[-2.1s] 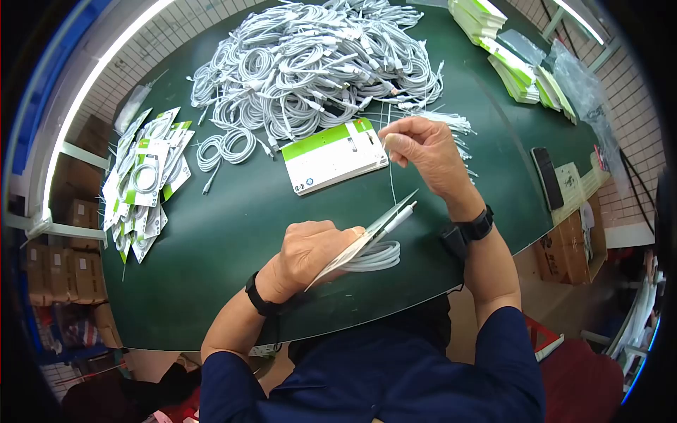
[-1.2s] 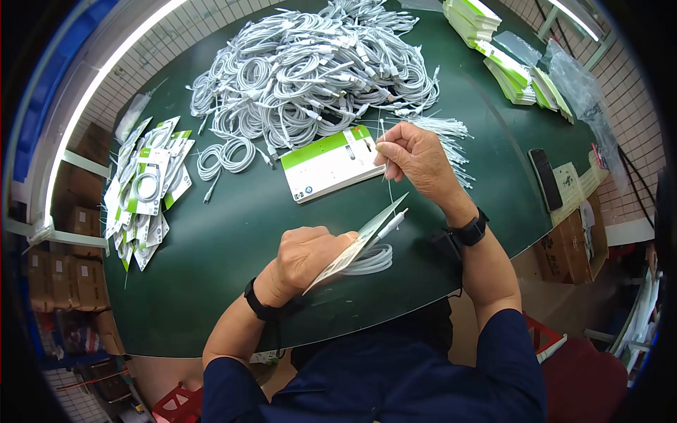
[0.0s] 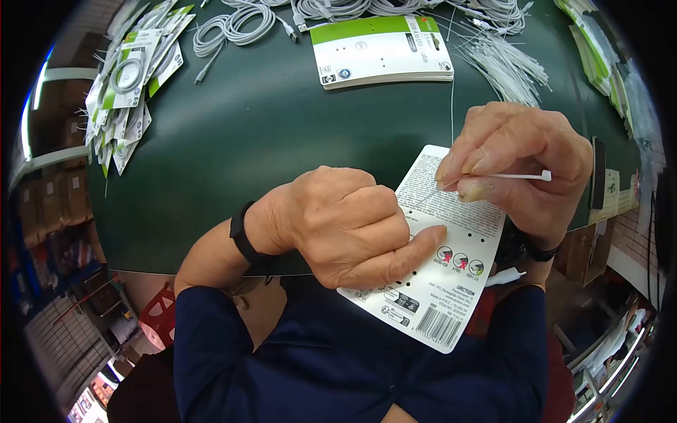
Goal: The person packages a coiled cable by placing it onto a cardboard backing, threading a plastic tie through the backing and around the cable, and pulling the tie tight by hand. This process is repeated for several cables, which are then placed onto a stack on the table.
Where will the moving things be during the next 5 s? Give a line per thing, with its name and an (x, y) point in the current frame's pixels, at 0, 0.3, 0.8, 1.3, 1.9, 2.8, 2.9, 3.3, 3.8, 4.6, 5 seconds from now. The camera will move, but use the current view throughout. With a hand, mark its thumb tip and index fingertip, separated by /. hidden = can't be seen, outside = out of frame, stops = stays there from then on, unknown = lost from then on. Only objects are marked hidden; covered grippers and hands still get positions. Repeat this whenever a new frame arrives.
green and white cardboard backing card: (434, 254) (433, 254) (431, 257) (429, 257) (384, 8) (411, 12) (406, 10) (407, 13) (413, 21) (424, 27) (433, 21)
coiled white USB cable: (504, 277) (504, 276) (501, 273) (501, 268) (368, 8) (409, 21) (406, 19) (410, 22) (419, 24) (430, 27) (438, 23)
white plastic zip tie: (492, 177) (486, 177) (442, 203) (450, 185) (386, 82) (408, 70) (409, 72) (404, 79) (417, 63) (432, 87) (435, 99)
left hand: (403, 243)/(436, 228) (406, 244)/(431, 224) (403, 237)/(436, 222) (406, 230)/(434, 218) (357, 6)/(356, 10) (396, 16)/(395, 21) (395, 15)/(394, 20) (397, 20)/(397, 23) (403, 40)/(411, 26) (420, 37)/(412, 25) (427, 34)/(417, 23)
right hand: (456, 186)/(477, 170) (448, 190)/(468, 174) (433, 201)/(436, 195) (433, 204)/(437, 189) (450, 86)/(469, 80) (419, 84)/(423, 75) (414, 90)/(418, 85) (406, 102)/(409, 93) (421, 75)/(429, 65) (429, 73)/(439, 73) (430, 76)/(443, 78)

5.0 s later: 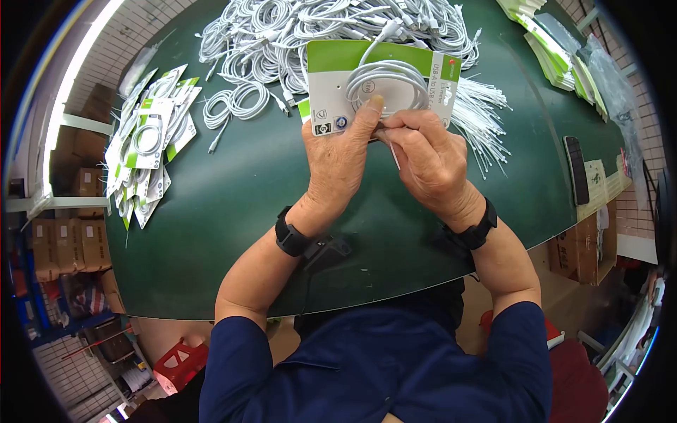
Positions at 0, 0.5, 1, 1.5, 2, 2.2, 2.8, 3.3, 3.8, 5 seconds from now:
white plastic zip tie: (392, 152) (393, 164) (395, 171) (413, 110) (393, 111) (397, 103) (391, 119) (395, 128) stops
left hand: (377, 102)/(371, 92) (375, 95)/(369, 85) (374, 96)/(371, 85) (387, 113)/(380, 95) (380, 107)/(381, 103) (383, 109)/(386, 104) (379, 103)/(378, 96) (379, 102)/(379, 95) (384, 118)/(387, 95) (388, 109)/(387, 101)
right hand: (388, 134)/(395, 135) (382, 142)/(391, 144) (380, 151)/(388, 151) (397, 123)/(415, 117) (406, 117)/(395, 100) (407, 123)/(394, 106) (405, 142)/(397, 134) (407, 131)/(404, 125) (406, 121)/(410, 119) (406, 122)/(410, 118)

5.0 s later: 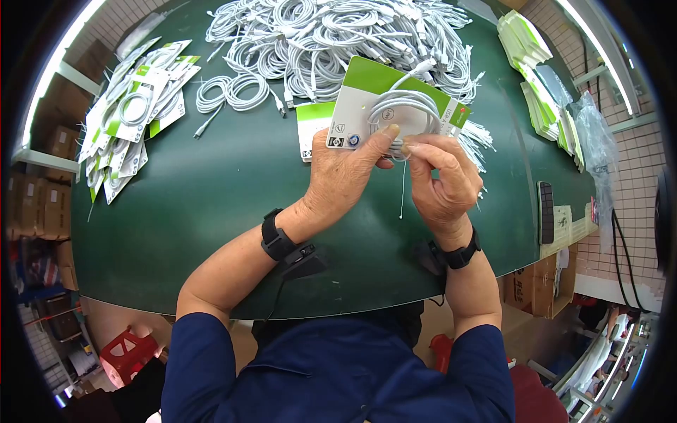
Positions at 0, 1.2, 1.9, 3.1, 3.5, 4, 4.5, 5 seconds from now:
green and white cardboard backing card: (395, 111) (403, 106) (430, 149) (423, 145) (416, 153) (407, 166) (381, 129) (382, 119)
coiled white USB cable: (403, 118) (402, 110) (426, 154) (426, 154) (416, 165) (395, 185) (365, 137) (375, 121)
white plastic zip tie: (400, 148) (395, 139) (416, 179) (407, 177) hidden hidden hidden hidden
left hand: (395, 133)/(393, 125) (389, 119)/(386, 106) (416, 158)/(413, 138) (414, 164)/(412, 140) (408, 170)/(410, 149) (396, 177)/(393, 144) (365, 145)/(365, 129) (353, 127)/(328, 86)
right hand: (408, 148)/(415, 146) (494, 124)/(502, 116) (429, 155)/(412, 143) (419, 168)/(406, 138) (400, 150)/(398, 139) (415, 137)/(417, 141) (449, 112)/(430, 111) (417, 129)/(425, 118)

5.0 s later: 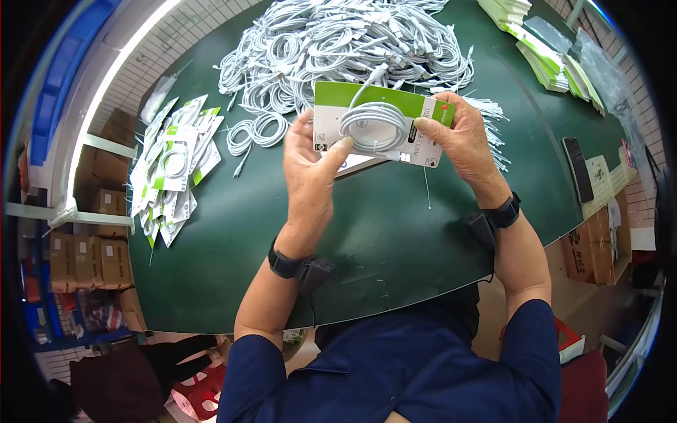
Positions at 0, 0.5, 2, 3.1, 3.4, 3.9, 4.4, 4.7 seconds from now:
green and white cardboard backing card: (380, 124) (381, 162) (385, 166) (335, 126) (353, 133) (406, 171) (415, 180) (418, 183)
coiled white USB cable: (373, 127) (367, 168) (382, 170) (325, 138) (341, 144) (393, 177) (409, 186) (413, 188)
white plastic zip tie: (426, 185) (426, 185) (426, 185) (411, 197) (408, 205) (453, 148) (422, 116) (421, 134)
left hand: (353, 139)/(326, 110) (360, 174)/(350, 144) (360, 168)/(368, 156) (298, 133)/(299, 120) (320, 139)/(321, 128) (369, 173)/(376, 164) (387, 188)/(396, 178) (390, 189)/(399, 180)
right hand: (414, 123)/(420, 110) (401, 156)/(402, 135) (393, 159)/(400, 149) (423, 199)/(423, 190) (420, 206)/(425, 201) (449, 131)/(443, 125) (417, 100)/(416, 106) (413, 114)/(415, 122)

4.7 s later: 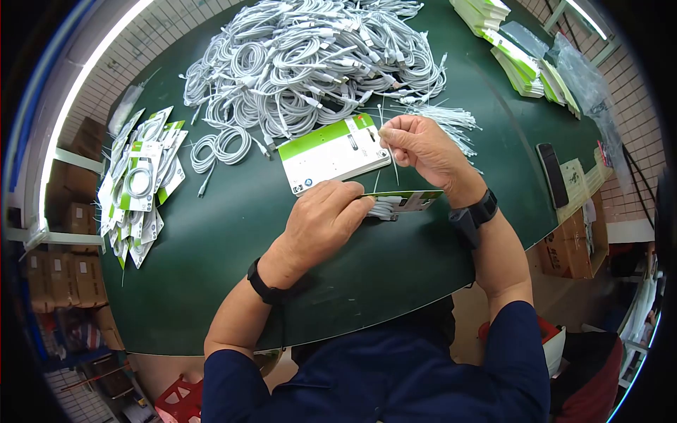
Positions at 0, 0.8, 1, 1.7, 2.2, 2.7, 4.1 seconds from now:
white plastic zip tie: (390, 151) (386, 152) (382, 158) (377, 162) (375, 165) (372, 174) hidden
right hand: (382, 128)/(384, 137) (383, 130)/(382, 139) (379, 136)/(378, 142) (374, 142)/(372, 146) (369, 151)/(366, 154) (367, 161)/(363, 165) (364, 184)/(356, 176)

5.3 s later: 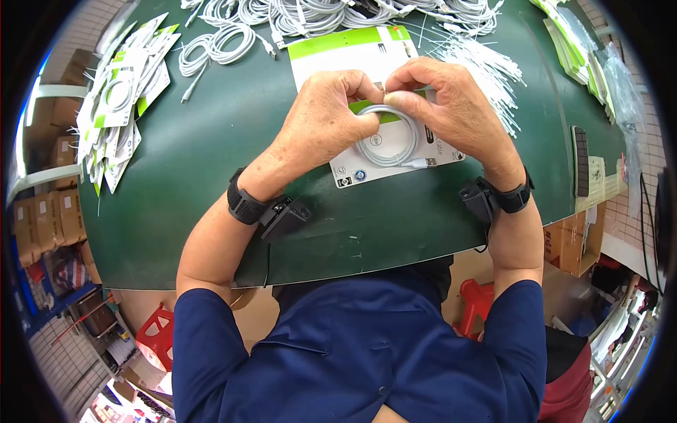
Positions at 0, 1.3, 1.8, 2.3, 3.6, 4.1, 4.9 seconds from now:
green and white cardboard backing card: (394, 140) (387, 142) (388, 143) (388, 139) (376, 124) stops
coiled white USB cable: (387, 136) (390, 141) (390, 141) (389, 137) (377, 120) (373, 118) (371, 122)
white plastic zip tie: (383, 91) (395, 74) (393, 75) (392, 92) (393, 96) (392, 99) (382, 98)
left hand: (368, 117)/(377, 106) (370, 120)/(375, 111) (366, 123)/(377, 111) (366, 118)/(376, 106) (349, 102)/(379, 84) (343, 99)/(376, 80) (349, 102)/(379, 84)
right hand: (393, 105)/(393, 89) (391, 85)/(397, 76) (389, 87)/(393, 74) (392, 93)/(384, 85) (398, 110)/(396, 105) (392, 107)/(410, 115) (395, 119)/(396, 116)

